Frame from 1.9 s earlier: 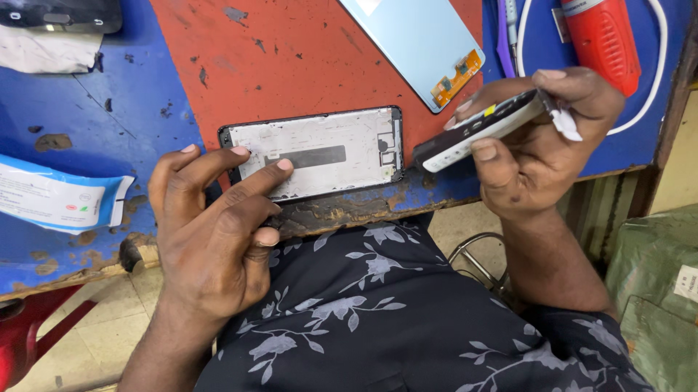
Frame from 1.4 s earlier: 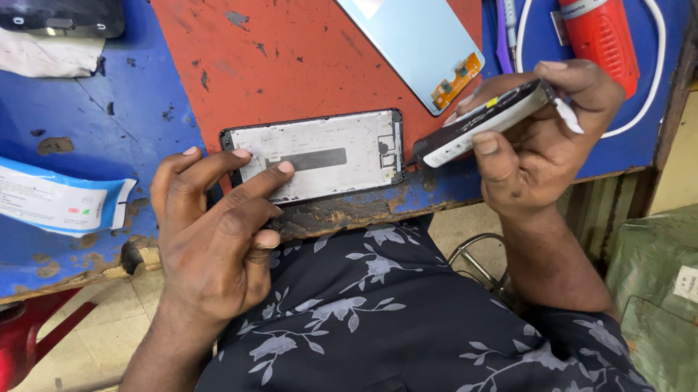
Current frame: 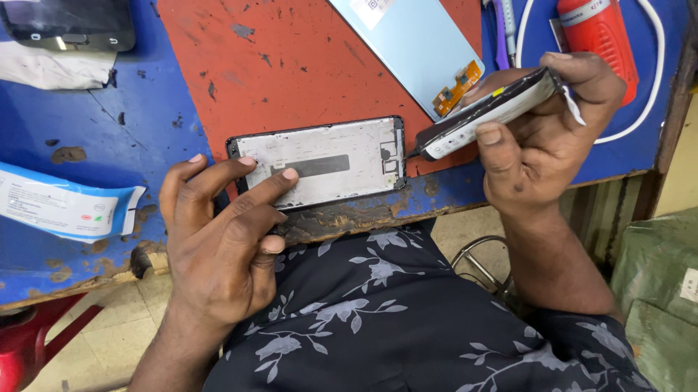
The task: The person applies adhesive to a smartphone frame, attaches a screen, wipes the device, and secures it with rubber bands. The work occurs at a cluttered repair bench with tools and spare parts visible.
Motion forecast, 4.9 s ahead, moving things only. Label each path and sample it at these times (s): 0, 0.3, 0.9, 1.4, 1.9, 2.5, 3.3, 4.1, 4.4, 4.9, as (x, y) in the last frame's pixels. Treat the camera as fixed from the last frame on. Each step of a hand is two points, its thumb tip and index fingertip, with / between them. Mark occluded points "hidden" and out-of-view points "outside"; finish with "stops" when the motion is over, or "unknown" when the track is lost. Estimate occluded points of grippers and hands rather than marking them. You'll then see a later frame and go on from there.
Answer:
black G-21 adhesive tube: (491, 112) (498, 103) (503, 93) (507, 82) (508, 78) (515, 69) (450, 140) (400, 174) (400, 173) (400, 237)
left hand: (291, 226)/(274, 216) (291, 225)/(274, 217) (289, 227)/(273, 217) (288, 226)/(268, 218) (287, 226)/(269, 218) (289, 227)/(272, 219) (216, 212)/(204, 186) (264, 252)/(266, 223) (267, 253)/(263, 221) (281, 231)/(256, 209)
right hand: (487, 120)/(554, 71) (488, 117)/(558, 69) (491, 104)/(569, 55) (490, 98)/(578, 43) (491, 97)/(577, 44) (504, 84)/(601, 32) (478, 141)/(497, 102) (425, 162)/(428, 110) (424, 160)/(427, 109) (439, 180)/(475, 150)

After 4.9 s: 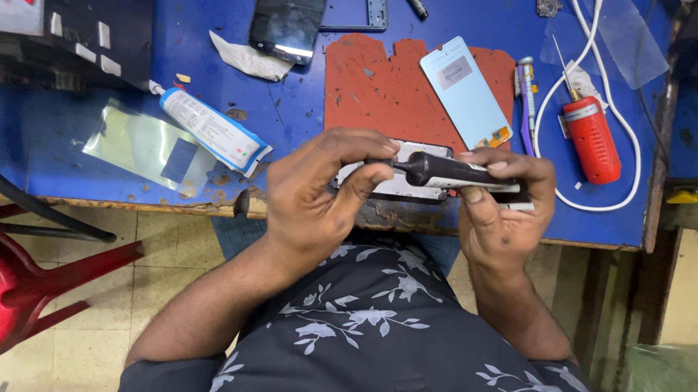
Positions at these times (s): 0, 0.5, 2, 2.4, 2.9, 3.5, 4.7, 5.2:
smartphone frame: (395, 180) (395, 180) (395, 180) (395, 180) (390, 167) (385, 167) (381, 152) (380, 155)
black G-21 adhesive tube: (464, 176) (289, 64) hidden (184, 63) stops
red electric glue remover tool: (592, 139) (592, 139) (596, 93) (594, 72) (576, 127) stops
small metal blade: hidden hidden hidden hidden hidden (508, 154) (401, 108) (401, 111)
left hand: (393, 171)/(385, 153) (324, 119)/(313, 74) (285, 155)/(292, 138) (297, 165)/(305, 136) (333, 202)/(337, 158) (359, 209)/(361, 122) (337, 209)/(331, 165) (336, 205)/(330, 162)
right hand: (473, 185)/(497, 170) (405, 219)/(411, 167) (570, 113)/(608, 102) (594, 103)/(604, 93) (581, 138)/(591, 125) (513, 156)/(521, 153) (410, 119)/(411, 113) (411, 120)/(410, 113)

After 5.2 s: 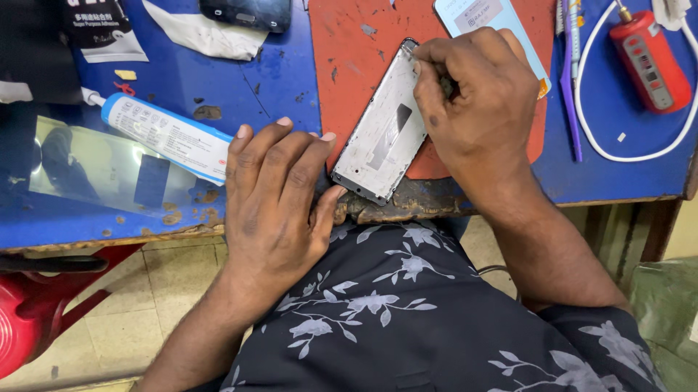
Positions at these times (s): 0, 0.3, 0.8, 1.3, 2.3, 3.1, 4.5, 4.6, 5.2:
smartphone frame: (388, 123) (390, 124) (394, 116) (392, 114) (392, 111) (383, 114) (358, 133) (360, 136) (406, 62)
small metal blade: (413, 59) (415, 59) (376, 117) (350, 154) hidden (459, 130) (473, 98) (465, 93) (427, 50)
left hand: (338, 188)/(325, 140) (338, 187)/(325, 140) (338, 186)/(324, 138) (333, 185)/(324, 133) (327, 187)/(326, 126) (368, 203)/(320, 151) (324, 205)/(269, 154) (333, 208)/(269, 164) (372, 164)/(342, 67)
right hand: (428, 70)/(426, 61) (427, 68)/(427, 59) (384, 128)/(388, 117) (362, 165)/(361, 152) (364, 194)/(349, 172) (471, 138)/(470, 120) (499, 101)/(496, 92) (492, 94)/(488, 85) (457, 52)/(450, 46)

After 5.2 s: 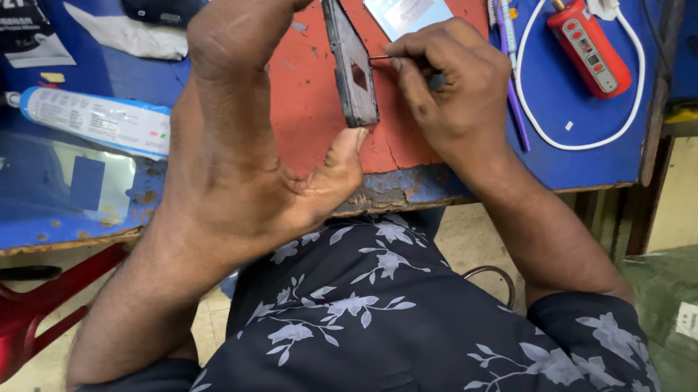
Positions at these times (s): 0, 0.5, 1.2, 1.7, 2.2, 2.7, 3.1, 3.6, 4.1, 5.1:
smartphone frame: (352, 63) (352, 64) (359, 110) (341, 132) (323, 127) (335, 132) (333, 133) (332, 136) (310, 133) (299, 145)
small metal blade: (381, 58) (379, 98) (380, 125) (416, 106) (416, 131) (405, 142) (404, 144) (389, 149) hidden hidden
left hand: (328, 155)/(280, 59) (331, 143)/(290, 43) (370, 183)/(329, 98) (327, 221)/(284, 194) (274, 179)/(237, 127) (284, 185)/(253, 120) (282, 183)/(250, 122) (280, 185)/(249, 122) (273, 188)/(246, 117) (272, 188)/(243, 117)
right hand: (408, 59)/(400, 54) (398, 101)/(394, 92) (398, 130)/(396, 120) (431, 109)/(424, 103) (433, 131)/(434, 123) (404, 148)/(402, 143) (404, 152)/(407, 149) (413, 154)/(397, 143) (318, 167)/(297, 161) (343, 181)/(307, 164)

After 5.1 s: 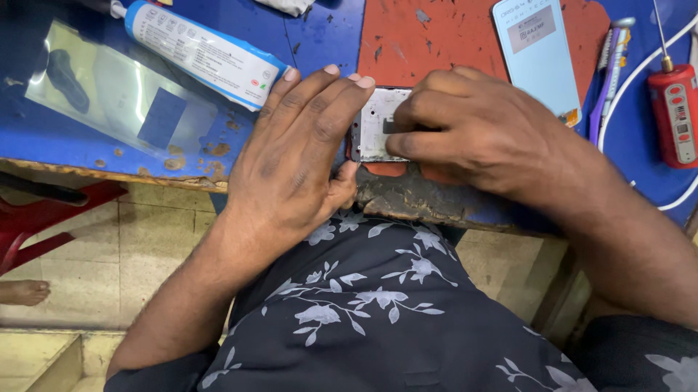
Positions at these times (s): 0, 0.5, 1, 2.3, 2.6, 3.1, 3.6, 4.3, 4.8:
smartphone frame: (393, 124) (431, 128) (435, 126) (455, 108) (451, 105) (439, 114) (429, 86) (428, 81) (422, 78)
replacement screen with light blue backing: (538, 57) (538, 57) (538, 57) (560, 39) (553, 36) (620, 37) (682, 56) (496, 27) (468, 33)
small metal blade: hidden hidden (470, 147) (550, 157) (550, 157) (550, 157) hidden hidden hidden
left hand: (347, 163)/(362, 81) (356, 166)/(365, 85) (353, 163)/(366, 80) (356, 163)/(330, 127) (389, 166)/(386, 49) (387, 162)/(385, 30) (407, 136)/outside (405, 121)/outside (407, 119)/outside
right hand: (422, 172)/(392, 146) (463, 146)/(453, 131) (490, 155)/(486, 148) (531, 98)/(614, 34) (527, 96)/(615, 19) (638, 53)/(625, 24) (627, 130)/(652, 23) (465, 158)/(510, 56) (449, 156)/(487, 66)

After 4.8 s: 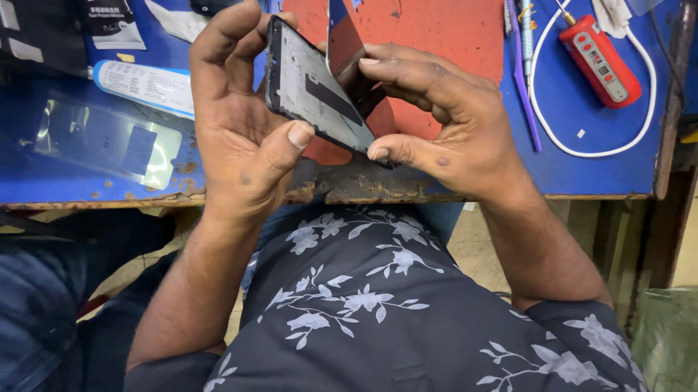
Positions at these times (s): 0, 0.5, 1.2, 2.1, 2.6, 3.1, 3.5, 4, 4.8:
smartphone frame: (324, 96) (311, 94) (309, 96) (300, 96) (324, 118) (349, 120) (338, 125) (366, 149) (363, 126)
replacement screen with light blue backing: (346, 54) (332, 74) (318, 77) (311, 83) (320, 111) (348, 120) (339, 127) (368, 153) (363, 131)
left hand: (309, 131)/(244, 19) (319, 123)/(248, 21) (323, 135)/(247, 14) (314, 137)/(243, 11) (313, 110)/(312, 83) (299, 114)/(301, 93) (294, 125)/(291, 107) (348, 160)/(351, 119) (369, 147)/(363, 112)
right hand: (373, 156)/(378, 76) (365, 160)/(361, 79) (356, 169)/(343, 83) (348, 180)/(331, 94) (339, 145)/(313, 111) (419, 118)/(424, 94) (416, 124)/(424, 114) (395, 160)/(402, 128) (400, 130)/(406, 111)

